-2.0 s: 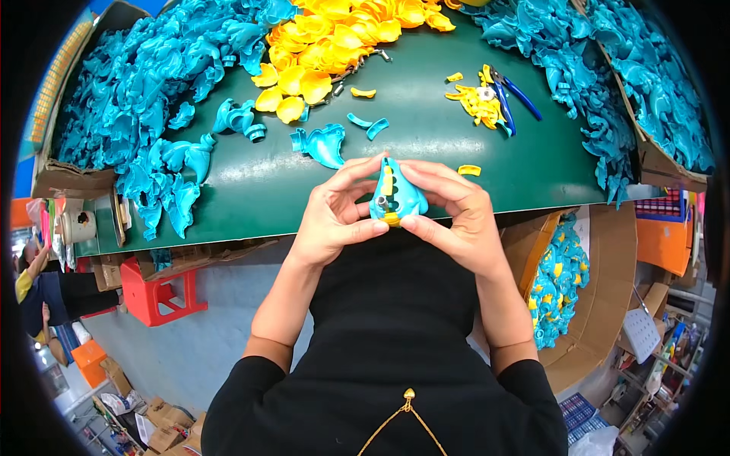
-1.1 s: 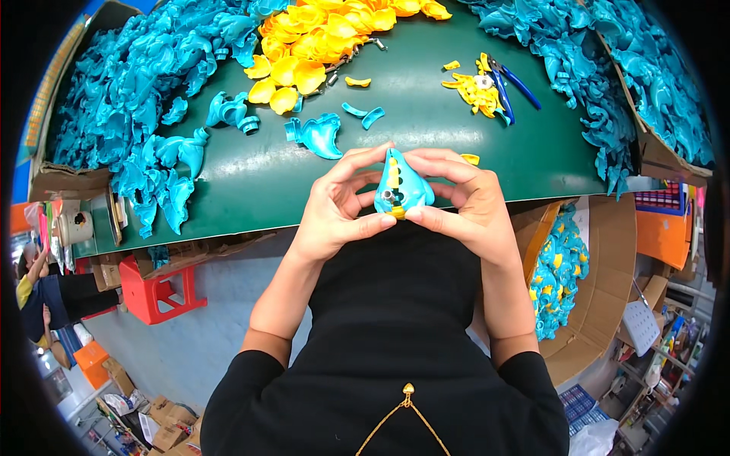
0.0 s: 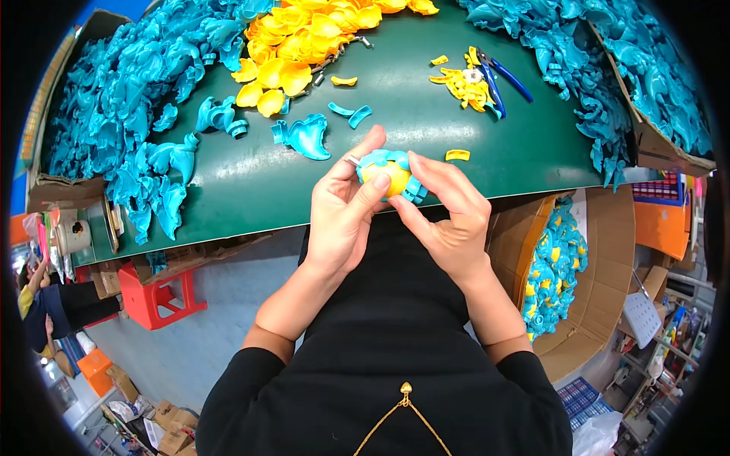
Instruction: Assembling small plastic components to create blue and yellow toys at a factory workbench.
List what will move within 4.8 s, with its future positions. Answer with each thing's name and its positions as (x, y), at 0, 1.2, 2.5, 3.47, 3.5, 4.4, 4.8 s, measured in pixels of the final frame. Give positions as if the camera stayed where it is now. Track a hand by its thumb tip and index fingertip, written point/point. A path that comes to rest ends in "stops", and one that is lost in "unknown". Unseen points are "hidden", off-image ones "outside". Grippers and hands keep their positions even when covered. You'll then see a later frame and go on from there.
blue and yellow toy: (389, 176) (387, 175) (547, 150) (543, 163) (541, 162) (420, 149) (456, 110)
right hand: (397, 196)/(410, 156) (385, 209)/(402, 135) (532, 149)/(560, 151) (523, 163)/(553, 164) (522, 162)/(552, 163) (401, 169)/(424, 128) (441, 127)/(457, 93)

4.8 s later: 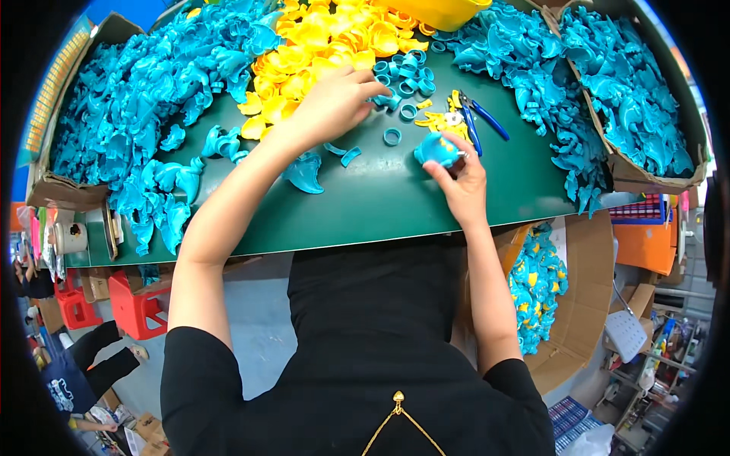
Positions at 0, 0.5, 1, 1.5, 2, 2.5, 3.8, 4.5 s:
blue and yellow toy: (438, 150) (394, 131) (397, 148) (408, 187) hidden hidden hidden hidden
blue toy half shell: (184, 176) (184, 176) (184, 176) (184, 176) (188, 174) (273, 193) (390, 216) (387, 210)
small yellow teeth insert: hidden hidden hidden hidden hidden (451, 115) (418, 190) (402, 208)
left hand: (371, 109)/(382, 93) (332, 216)/(349, 204) (369, 193)/(361, 151) (406, 189)/(402, 177) (200, 185)/(183, 154) (277, 209)/(271, 203) (379, 234)/(386, 225) (384, 231)/(391, 220)
right hand: (424, 166)/(440, 135) (384, 145)/(395, 116) (392, 171)/(388, 133) (415, 183)/(406, 172) (548, 241)/(548, 237) (446, 118)/(449, 114) (422, 198)/(425, 194) (406, 224)/(403, 214)

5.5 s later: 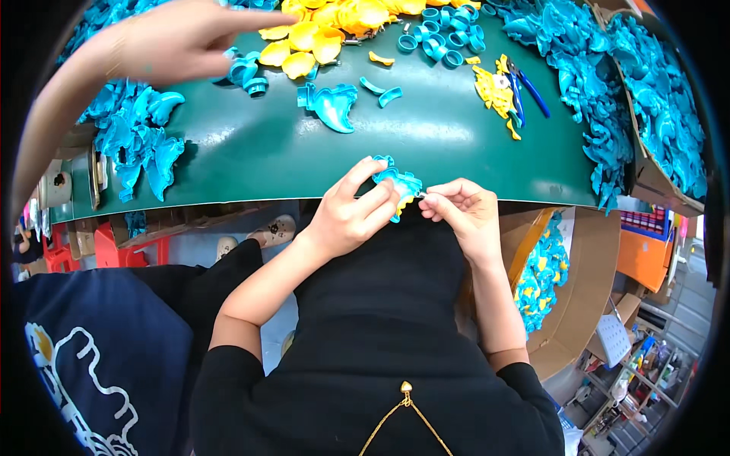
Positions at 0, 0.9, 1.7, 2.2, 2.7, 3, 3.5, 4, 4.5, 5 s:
blue toy half shell: (398, 185) (385, 182) (396, 179) (395, 182) (397, 174) (390, 172) (389, 166) (421, 227) (441, 217) (425, 195)
small yellow teeth insert: (403, 205) (388, 203) (400, 198) (399, 200) (409, 195) (408, 196) (407, 195) (438, 230) (446, 195) hidden
small metal pin: (423, 195) (411, 190) (420, 185) (420, 188) (426, 182) hidden hidden hidden (427, 178) (397, 167)
yellow curved belly piece: hidden hidden (445, 2) (436, 1) (418, 145) (406, 162) (405, 160) (406, 200) (415, 213) (402, 204)
left hand: (387, 201)/(391, 195) (377, 205)/(384, 190) (382, 198)/(394, 184) (382, 200)/(393, 187) (390, 199)/(399, 185) (392, 197)/(398, 185) (393, 192)/(398, 183) (393, 181)/(429, 207) (412, 187)/(441, 179) (397, 188)/(435, 162)
right hand: (428, 197)/(427, 193) (433, 81)/(429, 75) (447, 7)/outside (435, 5)/outside (420, 147)/(418, 132) (411, 164)/(410, 151) (405, 166)/(407, 150) (439, 202)/(423, 177) (541, 95)/(561, 80) (554, 130)/(558, 113)

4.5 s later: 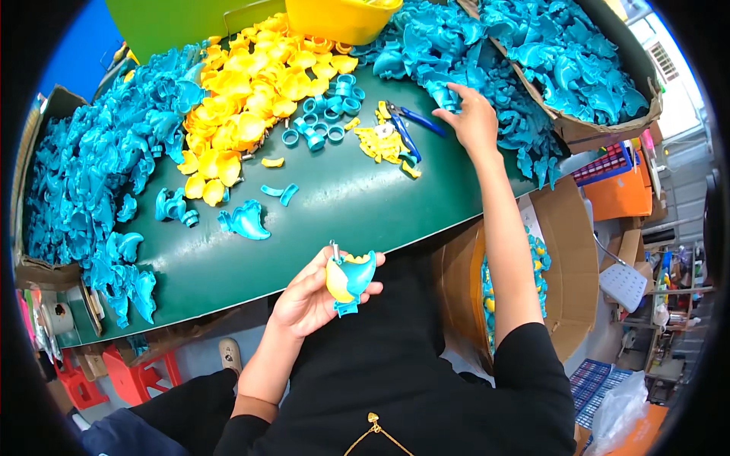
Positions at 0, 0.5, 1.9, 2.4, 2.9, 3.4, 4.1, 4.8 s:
blue toy half shell: (355, 279) (336, 267) (323, 260) (323, 257) (353, 111) (336, 113) hidden hidden
small metal pin: (335, 251) (308, 251) (292, 252) hidden hidden hidden hidden hidden
yellow curved belly piece: (338, 282) (325, 278) (325, 259) (345, 251) hidden hidden hidden hidden
blue toy cover shell: (447, 99) (432, 120) (334, 272) (328, 262) hidden hidden hidden hidden
blue toy half shell: (163, 204) (163, 204) (163, 204) (163, 204) (163, 204) (163, 204) (155, 202) (293, 252)
left hand: (321, 265)/(352, 245) (306, 272)/(345, 231) (302, 269)/(300, 228) (330, 274)/(317, 247) (330, 240)/(328, 224) (333, 242)/(334, 227) (161, 210)/(150, 190) (293, 278)/(298, 261)
right hand: (438, 113)/(452, 88) (451, 145)/(448, 127) (331, 299)/(325, 235) (345, 272)/(338, 234) (359, 106)/(359, 91) (326, 122)/(332, 101) (403, 192)/(401, 187) (255, 151)/(256, 150)

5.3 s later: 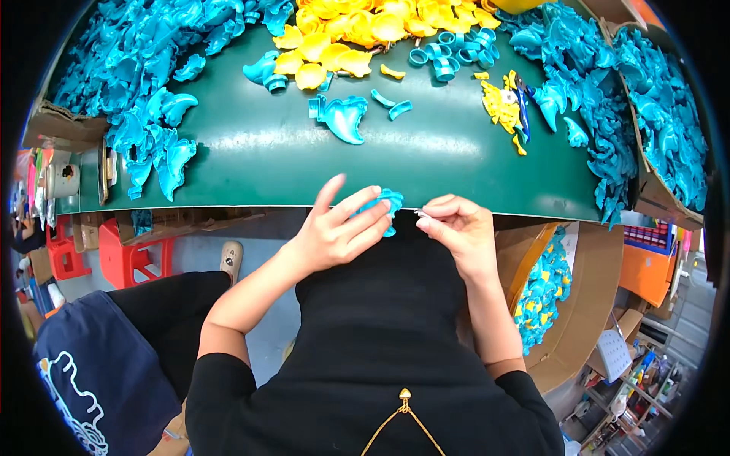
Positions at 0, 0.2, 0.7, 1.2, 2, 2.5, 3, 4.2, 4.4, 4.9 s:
blue toy half shell: (386, 209) (396, 221) (399, 208) (399, 212) (397, 210) (424, 204) (425, 188) (417, 181) (414, 179) (404, 180)
small metal pin: (420, 213) (415, 219) (422, 216) (424, 220) (419, 217) (429, 184) (415, 163) (420, 161) (418, 159) (426, 173)
small yellow teeth insert: hidden hidden hidden hidden hidden hidden (495, 136) (425, 179) (420, 176) (415, 190)
left hand: (374, 224)/(376, 221) (383, 233)/(376, 228) (385, 224)/(381, 231) (384, 226)/(377, 228) (379, 223)/(371, 228) (410, 219)/(414, 207) (408, 213)/(423, 197) (399, 208)/(413, 194) (394, 209)/(410, 193) (393, 205)/(402, 191)
right hand: (421, 222)/(424, 213) (419, 228)/(420, 216) (421, 225)/(426, 218) (426, 227)/(429, 222) (414, 225)/(417, 222) (507, 160)/(511, 158) (497, 145)/(505, 144) (431, 188)/(434, 181) (426, 190)/(427, 179) (358, 58)/(340, 52)

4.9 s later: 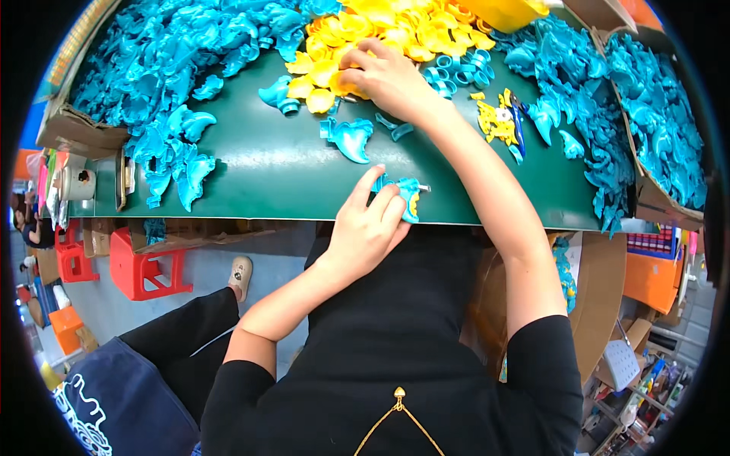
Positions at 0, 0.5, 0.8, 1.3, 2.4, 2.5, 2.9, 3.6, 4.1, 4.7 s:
blue toy half shell: (403, 195) (392, 192) (386, 192) (386, 189) (384, 198) (382, 191) (396, 203) (407, 205) (426, 190) (418, 184)
small metal pin: (424, 188) hidden hidden hidden (357, 173) (353, 175) (387, 216) (405, 219) (408, 168) (442, 185)
small yellow teeth insert: (414, 204) (407, 212) (403, 217) (402, 216) (382, 174) (376, 170) (399, 195) (408, 196) (413, 190) (417, 183)
yellow curved belly piece: (346, 80) (412, 182) (400, 184) (400, 184) (367, 205) (374, 205) (400, 229) (423, 205) (439, 189) hidden
blue toy cover shell: hidden hidden hidden hidden (437, 190) (432, 192) (421, 206) (422, 210) (430, 206) (419, 194)
left hand: (394, 219)/(401, 205) (391, 215)/(397, 205) (389, 220)/(395, 207) (387, 219)/(397, 206) (353, 196)/(383, 165) (359, 200)/(378, 157) (403, 241)/(396, 165) (407, 235)/(402, 163) (402, 196)/(410, 165) (409, 196)/(411, 166)
right hand: (360, 81)/(343, 75) (415, 185)/(412, 171) (403, 185)/(404, 173) (406, 197)/(404, 174) (465, 198)/(434, 171) (458, 201)/(445, 160) (410, 230)/(422, 181) (406, 239)/(423, 184) (432, 221)/(445, 174) (426, 198)/(424, 174)

